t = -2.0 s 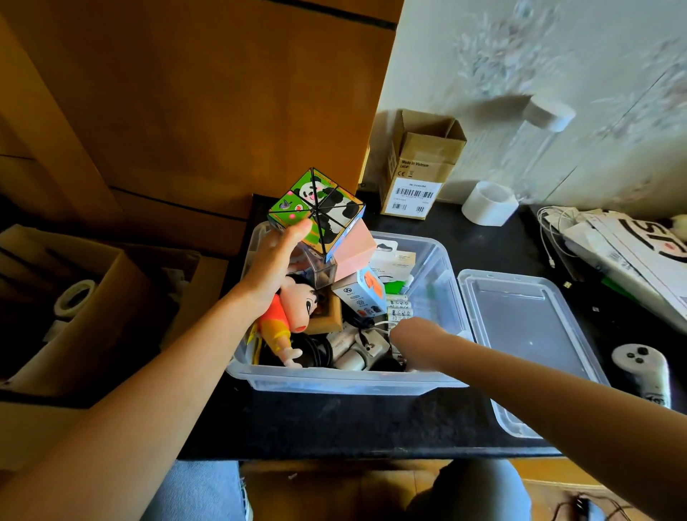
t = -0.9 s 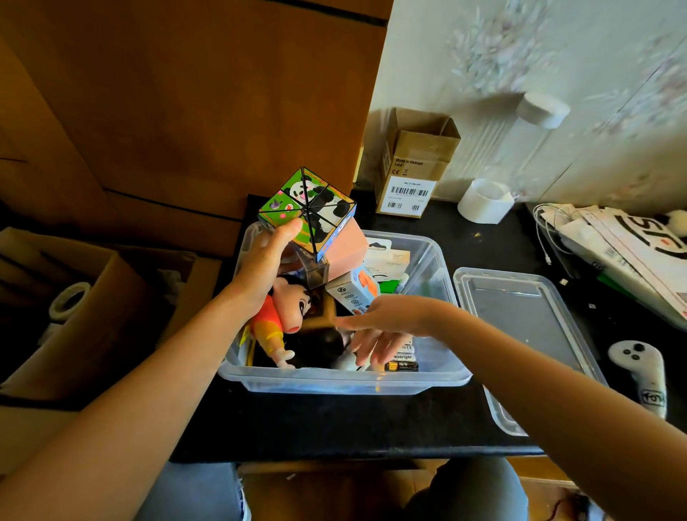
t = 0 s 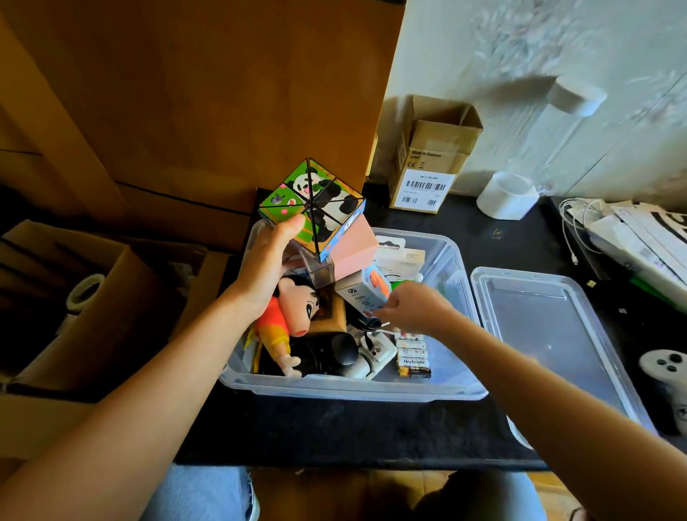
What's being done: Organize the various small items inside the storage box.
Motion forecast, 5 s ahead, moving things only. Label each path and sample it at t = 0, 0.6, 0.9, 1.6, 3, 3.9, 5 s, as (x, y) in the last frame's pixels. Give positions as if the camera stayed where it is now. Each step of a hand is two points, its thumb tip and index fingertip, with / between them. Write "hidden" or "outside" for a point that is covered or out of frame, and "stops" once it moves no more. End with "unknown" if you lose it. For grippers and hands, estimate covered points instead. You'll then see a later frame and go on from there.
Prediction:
panda puzzle cube: (312, 206) (303, 202) (301, 202) (292, 198) (435, 340) stops
pink rose box with clear lid: (338, 251) (331, 250) (329, 250) (324, 250) (386, 330) stops
small blue and white Q88 box: (364, 289) (370, 278) (381, 276) (363, 287) (380, 266) stops
light blue tissue packet: hidden hidden hidden hidden (305, 251) (315, 264) (356, 286)
left hand: (308, 221)/(305, 223) (292, 215)/(303, 217) (289, 212)/(303, 214) (272, 205)/(310, 212) (298, 248)/(287, 232) (304, 263)/(296, 230) (319, 329)/(319, 278)
right hand: (373, 312)/(394, 318) (360, 301)/(385, 292) (382, 292)/(397, 267) (362, 277)/(393, 271) (420, 273)/(412, 266) (381, 243)/(371, 245) (371, 247)/(372, 252)

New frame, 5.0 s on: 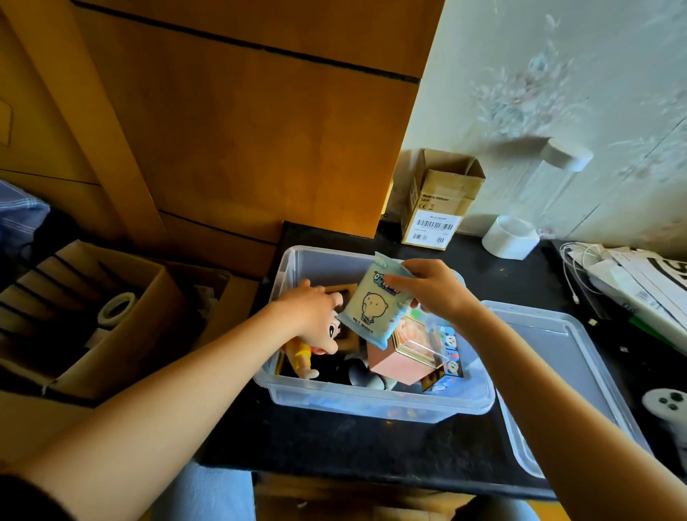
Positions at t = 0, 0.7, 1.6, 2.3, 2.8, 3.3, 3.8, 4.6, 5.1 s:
Shin-chan toy figure: (311, 342) (322, 284) (300, 262) (304, 254) (302, 253) (308, 256) (309, 259) (307, 256) (351, 271)
light blue tissue packet: (376, 302) (406, 313) (319, 377) stops
wooden picture frame: (339, 312) (339, 312) (325, 322) (316, 319) (307, 322) (309, 328) (328, 329) stops
bunch of small batteries: hidden hidden hidden hidden hidden hidden hidden (352, 295) (410, 298)
left hand: (337, 346)/(338, 301) (338, 262)/(336, 241) (290, 234)/(299, 225) (295, 229)/(306, 227) (287, 230)/(303, 228) (301, 226)/(308, 227) (300, 232)/(305, 228) (301, 230)/(305, 229) (352, 243)/(351, 228)
right hand: (387, 273)/(387, 278) (429, 282)/(423, 293) (332, 289)/(342, 291) (330, 282)/(319, 293) (317, 297)/(312, 297) (321, 336)/(324, 329) (321, 337)/(324, 332) (346, 286)/(359, 302) (407, 286)/(408, 307)

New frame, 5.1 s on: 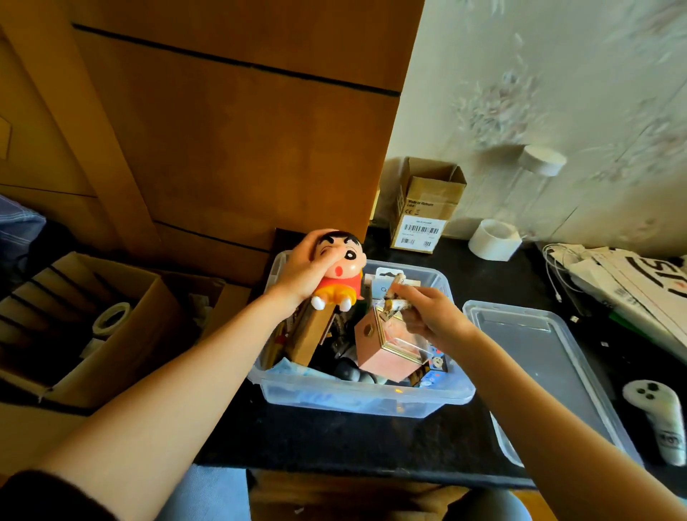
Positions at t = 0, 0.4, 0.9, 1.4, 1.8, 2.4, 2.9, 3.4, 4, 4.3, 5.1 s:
panda puzzle cube: (434, 365) (434, 365) (434, 365) (434, 365) (434, 365) (434, 365) (434, 365) (434, 365) (434, 365) (437, 359) (365, 307)
pink rose box with clear lid: (389, 345) (389, 345) (389, 345) (389, 345) (389, 345) (403, 345) (333, 247) (339, 257) (356, 294) (347, 285) (347, 285)
Shin-chan toy figure: (338, 271) (416, 306) (425, 308) (375, 291) (356, 352) (354, 365) stops
bunch of small batteries: (395, 297) (433, 302) (438, 307) (427, 313) (424, 314) (441, 304) (422, 311) (421, 312) (435, 305) (444, 305) (438, 303)
left hand: (339, 245)/(338, 231) (389, 265)/(390, 239) (384, 307)/(391, 275) (334, 265)/(330, 238) (347, 275)/(352, 253) (405, 361)/(414, 297) (339, 258)/(306, 214) (343, 273)/(314, 222) (365, 305)/(360, 262) (442, 348)/(419, 336) (374, 316)/(370, 287)
right hand: (392, 285)/(394, 305) (431, 290)/(424, 308) (437, 295)/(425, 313) (428, 298)/(418, 317) (425, 299)/(416, 318) (444, 292)/(442, 311) (423, 299)/(414, 316) (424, 299)/(418, 320) (440, 294)/(432, 310) (446, 294)/(442, 310) (441, 290)/(437, 307)

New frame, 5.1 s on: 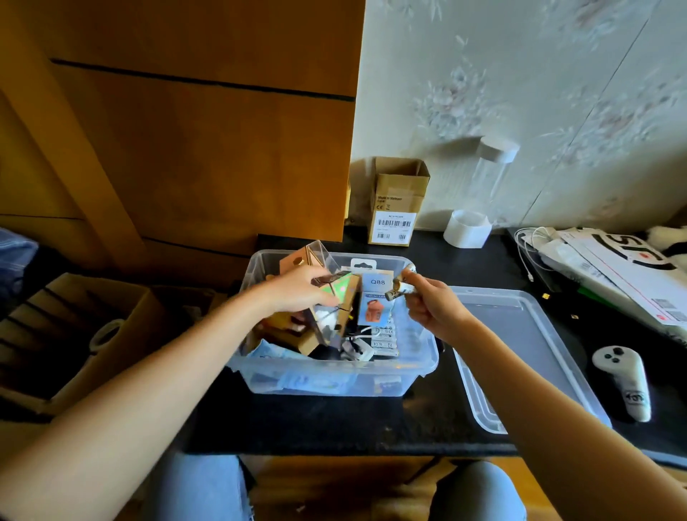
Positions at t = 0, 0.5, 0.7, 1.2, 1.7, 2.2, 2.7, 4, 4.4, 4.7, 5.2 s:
panda puzzle cube: (331, 292) (277, 303) stops
pink rose box with clear lid: (308, 267) (322, 284) (311, 276) stops
small blue and white Q88 box: (375, 297) (375, 297) (375, 297) (375, 297) (375, 297) (375, 297) (375, 297) (367, 281) (360, 280) (360, 274) (370, 273)
bunch of small batteries: (400, 285) (368, 332) (368, 316) (371, 325) (367, 346) (364, 346) (362, 348) (382, 346) stops
left hand: (339, 300)/(337, 276) (320, 280)/(324, 266) (362, 298)/(362, 287) (378, 302)/(383, 315) (351, 339)/(349, 348) (352, 342)/(352, 351) (346, 344)/(349, 354) (379, 339)/(374, 343) (372, 337)/(375, 342) (374, 333)/(373, 335) (369, 305)/(379, 309)
right hand: (402, 272)/(399, 288) (361, 326)/(374, 326) (362, 305)/(372, 319) (370, 309)/(370, 317) (378, 336)/(384, 324) (389, 349)/(386, 341) (377, 368)/(381, 352) (381, 303)/(396, 276) (364, 298)/(373, 269) (362, 295)/(372, 266) (398, 292)/(397, 286)

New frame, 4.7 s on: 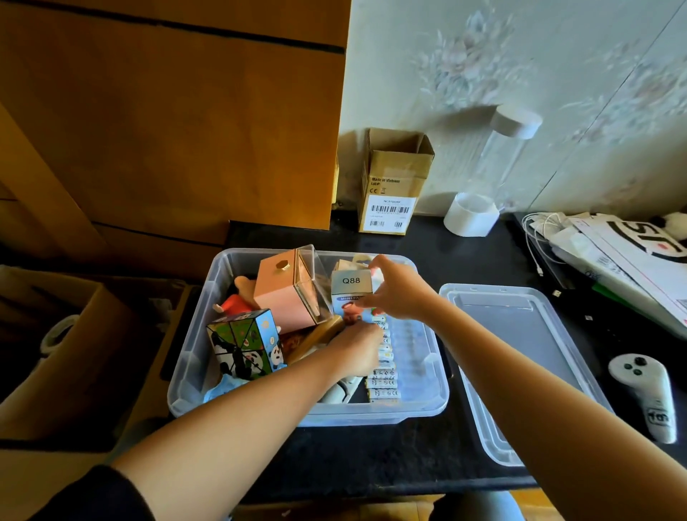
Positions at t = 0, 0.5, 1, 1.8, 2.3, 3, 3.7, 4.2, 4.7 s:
pink rose box with clear lid: (290, 288) (290, 288) (300, 293) (312, 368) (319, 368) stops
small blue and white Q88 box: (352, 292) (364, 290) (353, 301) (358, 296) (371, 285) (344, 292) (336, 287) (338, 286) (352, 297)
left hand: (367, 347)/(366, 348) (362, 318)/(374, 321) (331, 275)/(295, 255) (332, 340)/(337, 324) (354, 303)/(361, 258) (345, 295)/(336, 257) (335, 286)/(331, 253) (336, 292)/(332, 255) (348, 305)/(346, 270)
right hand: (353, 305)/(365, 268) (397, 300)/(396, 292) (332, 296)/(352, 305) (346, 278)/(366, 294) (362, 301)/(371, 304) (385, 337)/(380, 326) (381, 328)/(375, 323) (351, 365)/(344, 359) (348, 367)/(341, 355)

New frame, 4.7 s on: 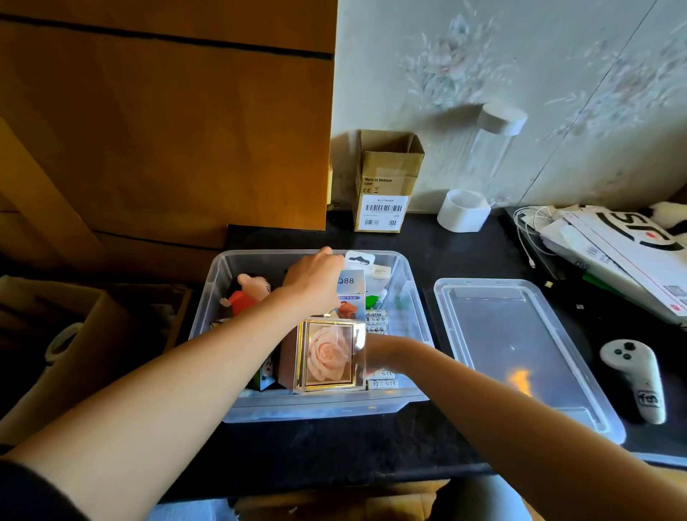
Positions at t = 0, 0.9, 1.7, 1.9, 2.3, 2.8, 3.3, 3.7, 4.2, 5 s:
small blue and white Q88 box: (348, 292) (351, 297) (349, 302) (351, 298) (355, 301) (353, 299) (352, 296) (345, 295) (343, 298) (337, 316)
left hand: (345, 301)/(342, 267) (347, 305)/(340, 278) (346, 302)/(344, 281) (345, 312)/(342, 293) (351, 318)/(346, 297) (354, 316)/(343, 293) (349, 308)/(349, 280) (343, 305)/(341, 280) (349, 312)/(327, 283) (259, 265)/(262, 272)
right hand: (347, 361)/(340, 350) (321, 355)/(315, 359) (316, 359)/(307, 363) (314, 359)/(307, 363) (316, 358)/(307, 358) (325, 365)/(319, 362) (306, 329)/(304, 323) (324, 337)/(323, 338) (372, 301)/(371, 292) (362, 294)/(363, 298)

